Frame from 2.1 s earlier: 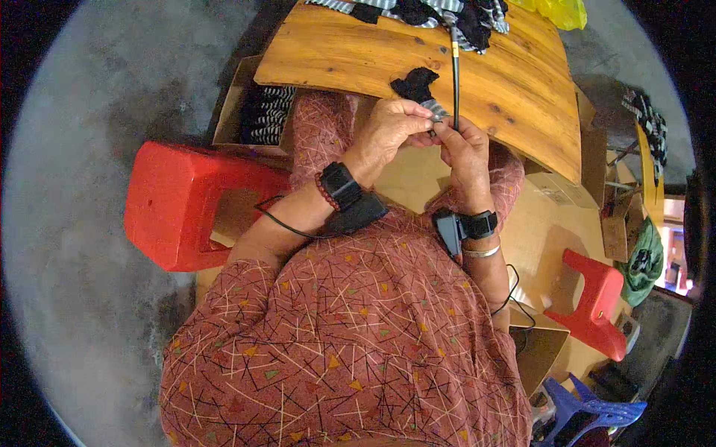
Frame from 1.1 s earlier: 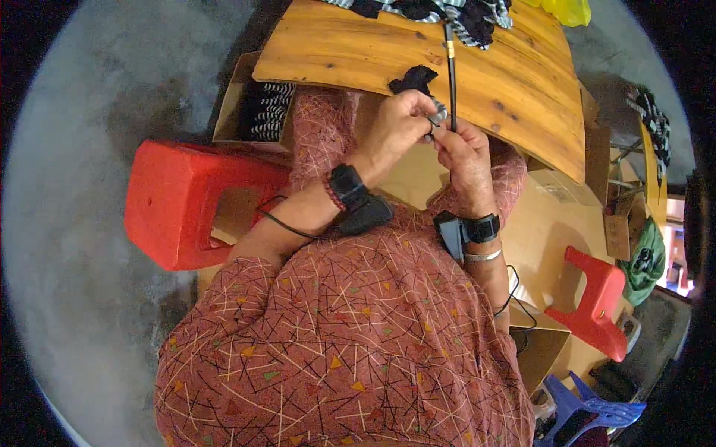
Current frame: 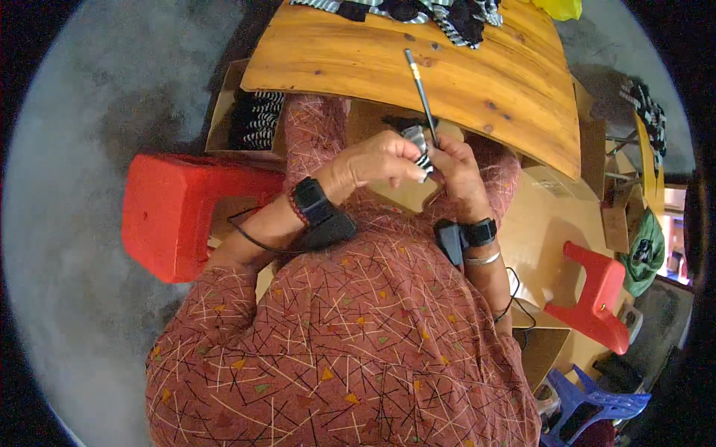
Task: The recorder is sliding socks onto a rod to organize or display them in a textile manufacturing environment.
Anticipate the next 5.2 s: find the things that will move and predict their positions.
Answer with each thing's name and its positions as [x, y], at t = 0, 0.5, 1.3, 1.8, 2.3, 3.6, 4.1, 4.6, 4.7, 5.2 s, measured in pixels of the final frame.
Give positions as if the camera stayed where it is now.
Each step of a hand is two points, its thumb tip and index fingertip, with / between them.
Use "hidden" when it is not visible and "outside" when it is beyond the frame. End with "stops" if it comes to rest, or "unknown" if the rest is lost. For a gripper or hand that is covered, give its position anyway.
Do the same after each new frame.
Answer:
black and white striped sock: [415, 139] [416, 125] [425, 134] [421, 140] [419, 134] [422, 126] [421, 116] [420, 122] [426, 127] [428, 137]
thin black rod with yellow band: [425, 104] [436, 86] [439, 85] [427, 92] [444, 87] [443, 80] [510, 104] [444, 83] stops
left hand: [421, 177]/[419, 178] [413, 123]/[417, 118] [414, 130]/[426, 116] [410, 135]/[417, 131] [407, 121]/[413, 117] [405, 119]/[403, 117] [398, 112]/[402, 103] [402, 115]/[400, 107] [404, 116]/[401, 111] [417, 129]/[424, 118]
right hand: [430, 149]/[427, 155] [426, 137]/[424, 128] [434, 141]/[430, 133] [433, 140]/[432, 134] [430, 135]/[426, 126] [427, 131]/[430, 114] [477, 127]/[477, 125] [426, 139]/[426, 139] [434, 139]/[432, 140] [434, 140]/[429, 130]

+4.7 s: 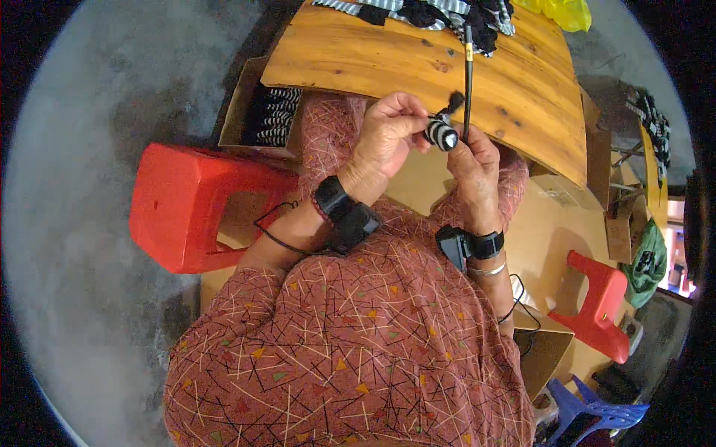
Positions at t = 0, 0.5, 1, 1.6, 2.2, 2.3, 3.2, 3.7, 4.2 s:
black and white striped sock: [442, 129] [443, 139] [443, 136] [427, 142] [412, 124] [412, 123] [386, 103] [394, 87] [400, 100]
thin black rod with yellow band: [468, 89] [463, 90] [457, 90] [445, 93] [447, 101] [448, 101] [415, 136] [424, 131] [418, 135]
left hand: [422, 117]/[419, 112] [433, 129]/[440, 120] [433, 127]/[442, 119] [421, 121]/[432, 117] [422, 113]/[426, 97] [417, 106]/[422, 94] [380, 74]/[391, 79] [420, 103]/[427, 104] [392, 57]/[393, 49]
right hand: [449, 140]/[447, 141] [448, 142]/[444, 131] [449, 140]/[439, 129] [440, 149]/[436, 139] [432, 132]/[429, 123] [431, 132]/[427, 124] [434, 158]/[431, 171] [429, 142]/[425, 156] [425, 147]/[423, 166]

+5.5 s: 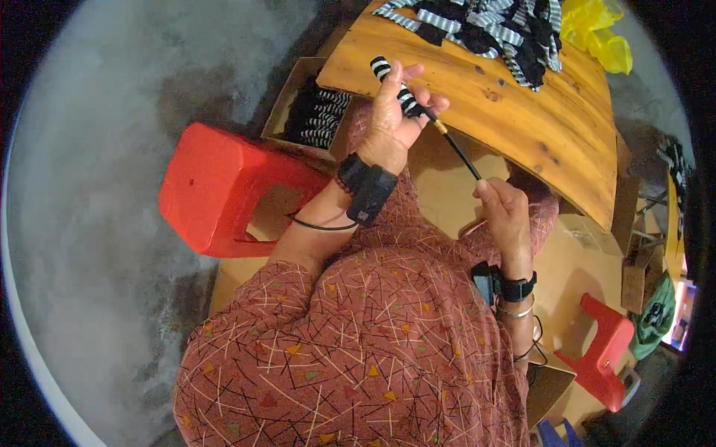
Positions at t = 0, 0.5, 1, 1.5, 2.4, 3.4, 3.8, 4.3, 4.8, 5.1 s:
black and white striped sock: [402, 93] [409, 96] [408, 99] [419, 101] [411, 101] [429, 106] [436, 108] [435, 114] [448, 106] [447, 121]
left hand: [390, 64]/[417, 72] [397, 66]/[427, 79] [383, 69]/[424, 79] [448, 101]/[449, 101] [401, 79]/[418, 90] [412, 78]/[429, 90] [448, 112]/[457, 128] [425, 79]/[431, 82] [470, 107]/[466, 93] [447, 96]/[459, 96]
right hand: [482, 183]/[482, 197] [474, 183]/[476, 200] [475, 186]/[477, 200] [466, 176]/[466, 190] [459, 170]/[460, 190] [457, 161]/[453, 178] [458, 143]/[449, 154] [461, 165]/[455, 181] [467, 151]/[459, 162] [465, 158]/[457, 163]

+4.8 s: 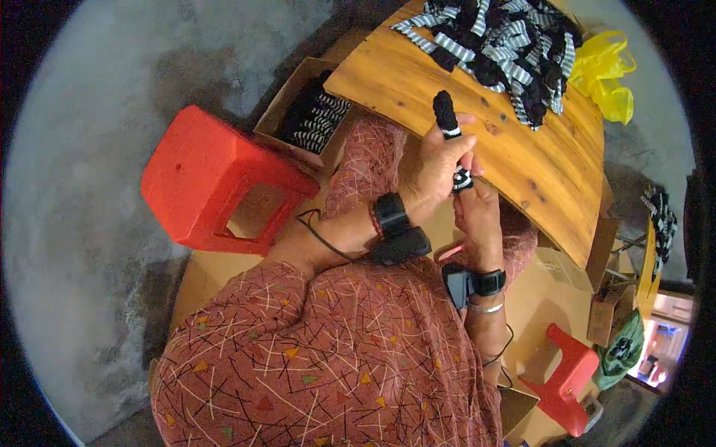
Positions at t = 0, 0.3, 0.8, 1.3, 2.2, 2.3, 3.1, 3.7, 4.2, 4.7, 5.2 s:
black and white striped sock: [452, 134] [448, 149] [455, 143] [443, 139] [458, 150] [459, 149] [453, 153] [456, 172] [464, 165] [470, 157] [469, 151]
left hand: [474, 139]/[472, 124] [454, 125]/[464, 126] [472, 143]/[472, 153] [437, 95]/[454, 111] [451, 110]/[455, 113] [456, 116]/[458, 118] [439, 102]/[453, 107] [459, 143]/[467, 125] [467, 128]/[471, 137] [477, 134]/[481, 146] [477, 147]/[481, 169]
right hand: [462, 180]/[453, 190] [458, 186]/[450, 190] [461, 181]/[454, 195] [459, 194]/[450, 204] [460, 191]/[454, 205] [459, 188]/[454, 202] [462, 201]/[456, 213] [471, 212]/[465, 221] [466, 206]/[460, 216] [469, 192]/[461, 205] [472, 192]/[466, 206]

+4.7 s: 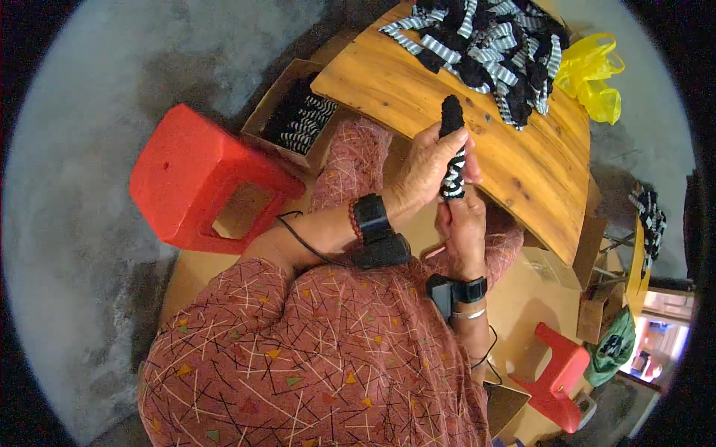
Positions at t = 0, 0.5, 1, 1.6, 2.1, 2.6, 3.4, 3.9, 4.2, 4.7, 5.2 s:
black and white striped sock: [454, 154] [453, 148] [447, 152] [441, 145] [448, 146] [454, 145] [462, 142] [455, 145] [464, 141] [451, 149] [447, 152]
left hand: [461, 131]/[466, 143] [461, 144]/[465, 166] [443, 104]/[454, 114] [445, 110]/[452, 116] [445, 108]/[453, 115] [457, 118]/[461, 126] [467, 114]/[472, 125] [450, 111]/[456, 113] [455, 109]/[466, 105] [441, 90]/[455, 97] [446, 106]/[446, 102]
right hand: [454, 189]/[445, 202] [456, 189]/[451, 203] [454, 196]/[448, 207] [444, 193]/[437, 197] [452, 207]/[446, 206] [451, 202]/[446, 197] [456, 196]/[448, 201] [449, 200]/[442, 201] [463, 194]/[455, 197] [457, 206]/[454, 206] [452, 205]/[446, 200]

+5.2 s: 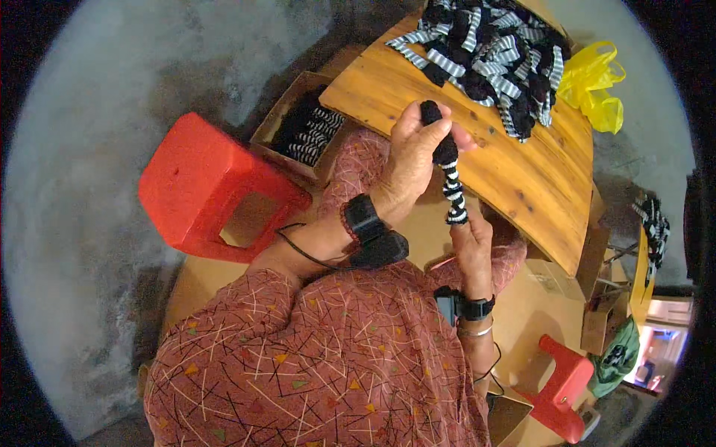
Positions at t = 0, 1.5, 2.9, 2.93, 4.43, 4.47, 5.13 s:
black and white striped sock: [449, 164] [444, 173] [454, 192] [453, 193] [470, 182] [471, 182] [466, 176]
left hand: [447, 120]/[447, 116] [443, 131]/[449, 142] [443, 153]/[456, 145] [451, 169]/[462, 159] [488, 153]/[481, 151] [487, 151]/[481, 152] [468, 136]/[463, 122]
right hand: [454, 217]/[448, 212] [453, 223]/[449, 223] [466, 239]/[451, 254] [465, 240]/[450, 256] [459, 229]/[452, 247] [460, 229]/[451, 247] [471, 225]/[465, 241]

